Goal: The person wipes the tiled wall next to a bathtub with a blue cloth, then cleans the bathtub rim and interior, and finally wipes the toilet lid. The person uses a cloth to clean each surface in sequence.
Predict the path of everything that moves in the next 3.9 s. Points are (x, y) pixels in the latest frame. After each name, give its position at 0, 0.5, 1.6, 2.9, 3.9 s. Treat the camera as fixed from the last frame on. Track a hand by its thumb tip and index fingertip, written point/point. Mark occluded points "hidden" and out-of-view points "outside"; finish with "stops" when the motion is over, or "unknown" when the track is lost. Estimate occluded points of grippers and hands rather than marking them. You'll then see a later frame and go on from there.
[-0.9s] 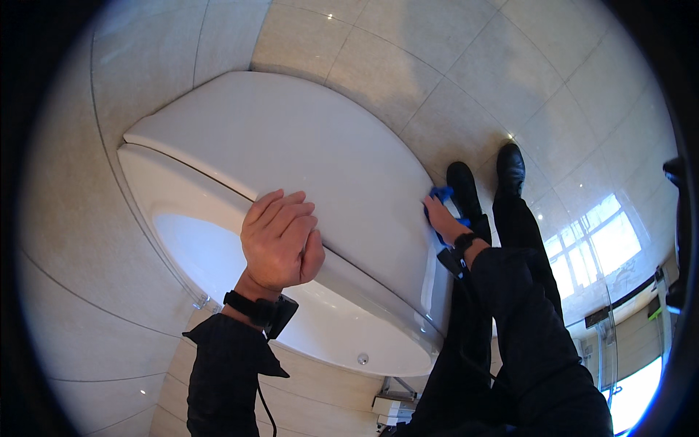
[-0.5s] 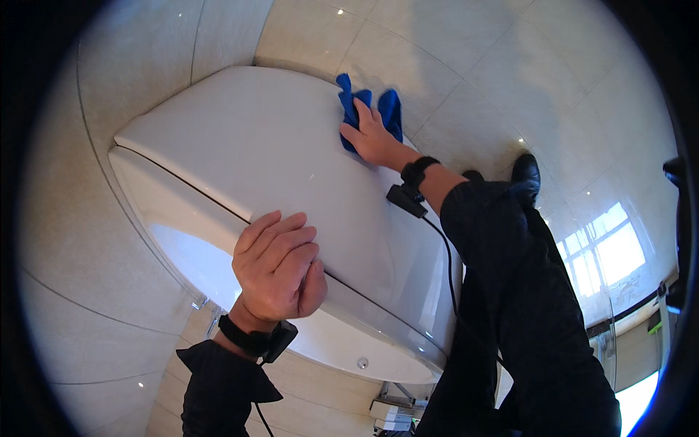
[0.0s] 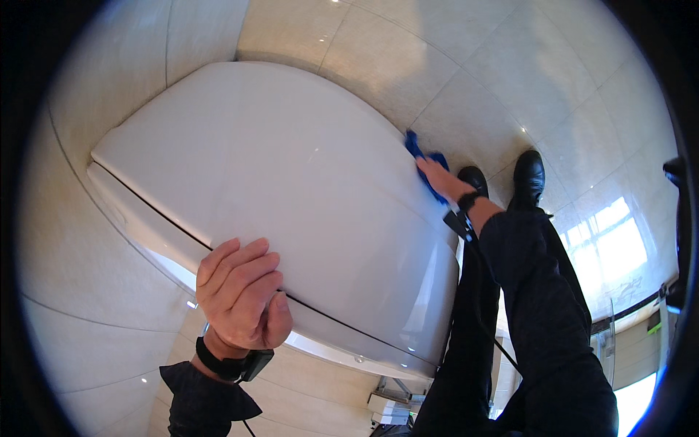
blue cloth: (428, 164) (417, 137) (400, 148) (416, 210) (403, 299)
left hand: (277, 286)/(278, 275) (273, 287)/(274, 270) (262, 260)/(262, 252) (241, 217)/(241, 216) (251, 217)/(249, 221)
right hand: (419, 158)/(422, 159) (402, 136)/(404, 136) (387, 159)/(382, 150) (400, 230)/(404, 207) (387, 359)/(381, 351)

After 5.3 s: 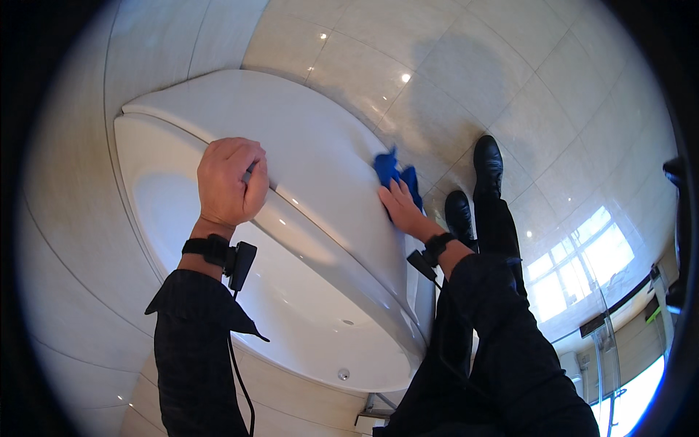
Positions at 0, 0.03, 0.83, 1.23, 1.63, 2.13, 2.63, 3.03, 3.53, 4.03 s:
blue cloth: (396, 177) (401, 183) (397, 171) (432, 249) (385, 161) (416, 199) (419, 183) (376, 128) (429, 221) (396, 157)
left hand: (262, 156)/(263, 154) (262, 155)/(262, 153) (255, 153)/(258, 149) (252, 155)/(254, 153) (251, 156)/(253, 154) (253, 160)/(253, 158) (252, 168)/(253, 163) (249, 171)/(249, 168) (244, 169)/(244, 165) (242, 162)/(245, 162)
right hand: (377, 192)/(381, 177) (384, 199)/(386, 185) (387, 193)/(383, 181) (426, 243)/(422, 237) (375, 163)/(367, 166) (405, 219)/(403, 208) (404, 184)/(401, 176) (376, 119)/(369, 132) (427, 213)/(420, 222) (386, 161)/(383, 157)

